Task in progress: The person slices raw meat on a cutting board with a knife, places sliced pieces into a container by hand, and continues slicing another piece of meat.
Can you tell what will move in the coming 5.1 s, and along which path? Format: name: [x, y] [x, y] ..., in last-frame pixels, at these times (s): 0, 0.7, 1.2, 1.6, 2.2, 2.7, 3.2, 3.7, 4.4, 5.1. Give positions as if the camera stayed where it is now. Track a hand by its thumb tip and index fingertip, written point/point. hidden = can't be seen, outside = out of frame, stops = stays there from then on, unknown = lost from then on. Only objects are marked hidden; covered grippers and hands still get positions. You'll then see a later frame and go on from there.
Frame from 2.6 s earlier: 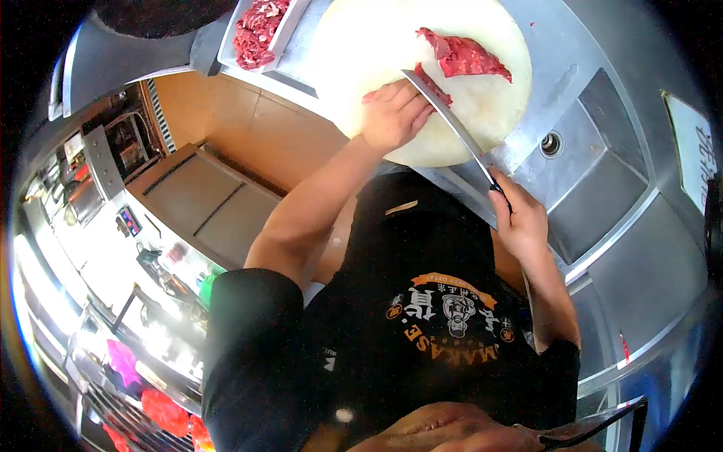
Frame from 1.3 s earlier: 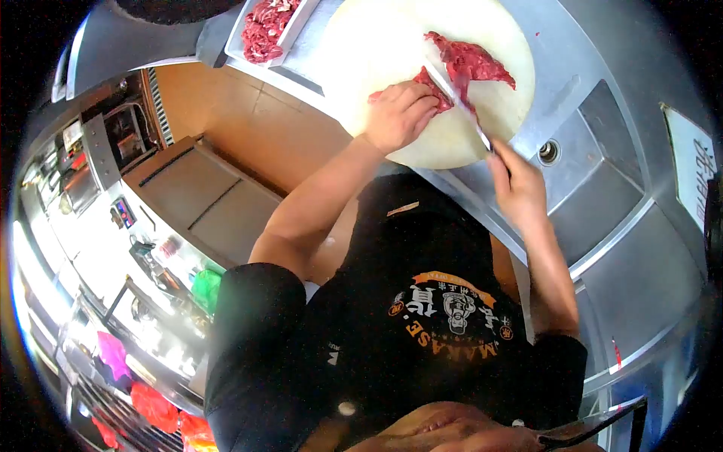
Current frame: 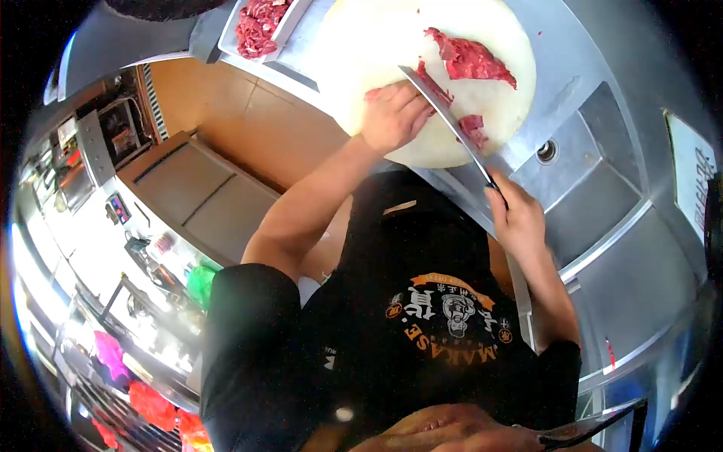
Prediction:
steel cleaver with black handle: [452, 121] [417, 20] [430, 90] [440, 100] [455, 123] [437, 97] [451, 105] [445, 109] [451, 118] [406, 25]
right hand: [487, 189]/[489, 165] [442, 53]/[441, 40] [467, 151]/[467, 128] [471, 151]/[469, 129] [492, 189]/[493, 163] [474, 158]/[472, 134] [482, 153]/[481, 128] [484, 171]/[485, 148] [489, 182]/[489, 158] [425, 47]/[425, 36]

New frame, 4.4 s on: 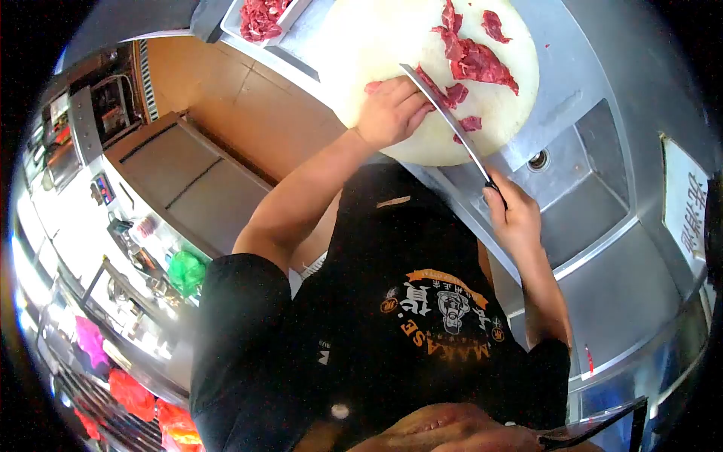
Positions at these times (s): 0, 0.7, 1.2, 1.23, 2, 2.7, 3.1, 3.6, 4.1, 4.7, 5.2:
steel cleaver with black handle: [452, 120] [418, 23] [423, 86] [418, 79] [445, 116] [406, 41] [446, 123] [432, 104] [437, 113] [417, 87] [441, 127]
right hand: [484, 186]/[486, 163] [435, 47]/[435, 35] [463, 149]/[463, 126] [462, 148]/[462, 125] [479, 183]/[481, 159] [430, 65]/[430, 53] [477, 190]/[481, 167] [460, 162]/[461, 138] [470, 172]/[472, 150] [446, 139]/[448, 117] [474, 195]/[477, 172]

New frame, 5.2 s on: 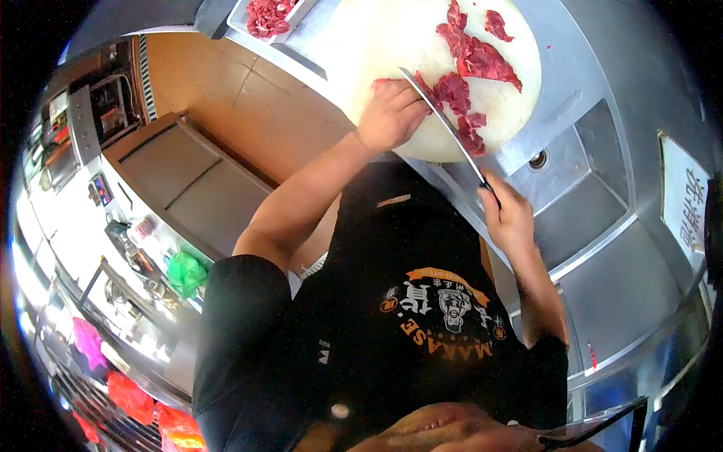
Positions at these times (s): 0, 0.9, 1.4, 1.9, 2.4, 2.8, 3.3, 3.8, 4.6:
steel cleaver with black handle: [448, 124] [450, 131] [432, 26] [437, 117] [443, 109] [431, 110] [428, 116] [433, 36] [440, 54]
left hand: [422, 114]/[431, 104] [422, 112]/[430, 105] [422, 116]/[429, 109] [419, 114]/[427, 107] [417, 115]/[424, 105] [417, 116]/[423, 106] [408, 114]/[420, 105] [406, 116]/[417, 109] [407, 117]/[413, 108]
right hand: [481, 191]/[484, 169] [483, 197]/[486, 174] [443, 57]/[446, 42] [468, 178]/[472, 156] [468, 154]/[470, 131] [463, 166]/[463, 144] [466, 173]/[468, 147] [442, 74]/[450, 59] [456, 98]/[458, 81]

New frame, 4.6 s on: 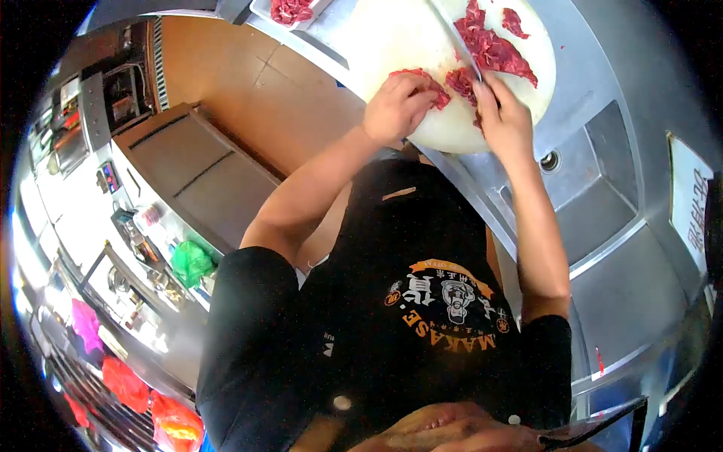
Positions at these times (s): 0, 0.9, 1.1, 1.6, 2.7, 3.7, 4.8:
steel cleaver with black handle: [461, 45] [446, 109] [442, 101] [506, 58] [482, 150] [468, 150] [495, 142]
small chunk of raw red meat: [428, 87] [425, 87] [422, 88] [424, 78] [414, 55] stops
bunch of thin raw meat slices: [462, 86] [462, 86] [462, 86] [462, 86] [462, 86] [463, 110] outside
left hand: [427, 107]/[433, 97] [426, 105]/[434, 96] [426, 105]/[435, 95] [422, 97]/[427, 88] [462, 20]/[464, 3] [490, 112]/[479, 86] outside
right hand: [476, 87]/[477, 72] [487, 168]/[487, 144] [477, 160]/[478, 136] [519, 118]/[503, 120] [487, 210]/[486, 197] [471, 193]/[461, 182] [488, 204]/[493, 187]

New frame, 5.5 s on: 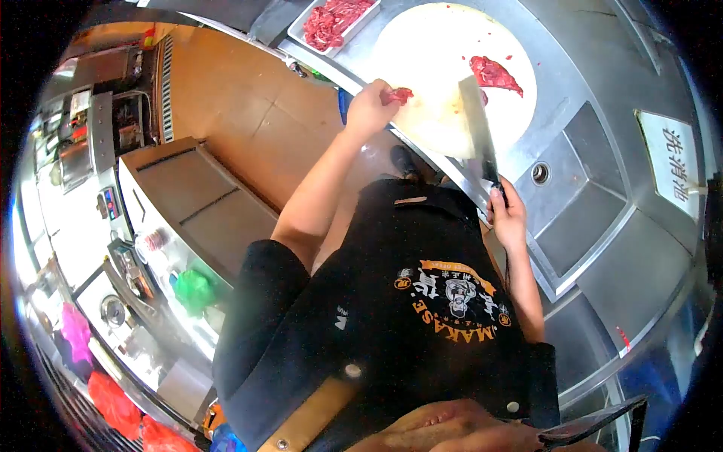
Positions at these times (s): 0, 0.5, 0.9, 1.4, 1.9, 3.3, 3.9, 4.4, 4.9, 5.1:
steel cleaver with black handle: [479, 128] [516, 150] [529, 148] [481, 116] [484, 122] [479, 121] [471, 120] stops
small chunk of raw red meat: [396, 96] [419, 81] [419, 81] [417, 78] [418, 78] [431, 83] [432, 94] [425, 99] [431, 104] [434, 102]
single raw meat slice: [483, 98] [479, 96] [415, 28] hidden hidden hidden hidden hidden hidden hidden
left hand: [398, 103]/[387, 94] [459, 97]/[467, 88] [417, 30]/[420, 27] [413, 83]/[402, 76] [418, 87]/[415, 73] [430, 82]/[420, 71] [427, 114]/[427, 97] [424, 100]/[425, 94] [431, 116]/[430, 105] [435, 111]/[440, 101]
right hand: [492, 190]/[492, 175] [518, 203]/[517, 191] [525, 199]/[524, 188] [494, 170]/[491, 157] [494, 173]/[491, 160] [488, 171]/[489, 158] [482, 170]/[482, 158] [482, 170]/[480, 160] [481, 171]/[480, 160] [478, 171]/[482, 151]

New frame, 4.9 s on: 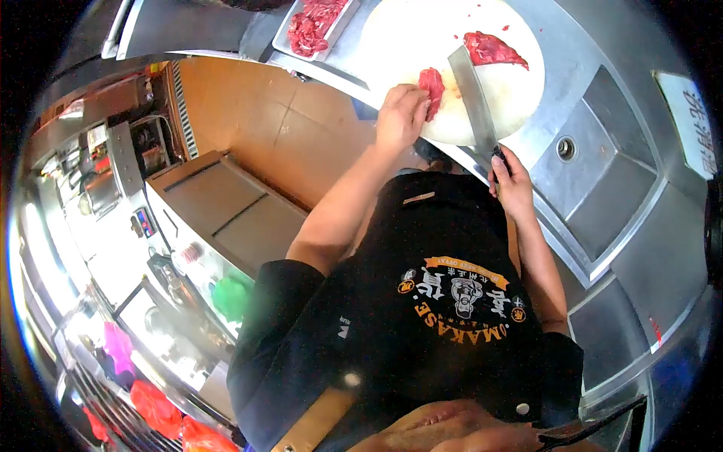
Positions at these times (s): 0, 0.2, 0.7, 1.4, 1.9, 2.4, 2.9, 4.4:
steel cleaver with black handle: [474, 103] [467, 107] [451, 104] [452, 107] [444, 59] [425, 79] [446, 105] [427, 87]
left hand: [429, 106]/[426, 94] [433, 100]/[436, 88] [437, 108]/[439, 94] [435, 106]/[438, 92] [436, 105]/[438, 91] [437, 108]/[439, 95] stops
right hand: [492, 158]/[491, 145] [486, 159]/[489, 137] [481, 162]/[481, 139] [485, 165]/[485, 143] [459, 95]/[458, 78] [458, 126]/[459, 109] [483, 159]/[481, 138] [465, 133]/[463, 115]

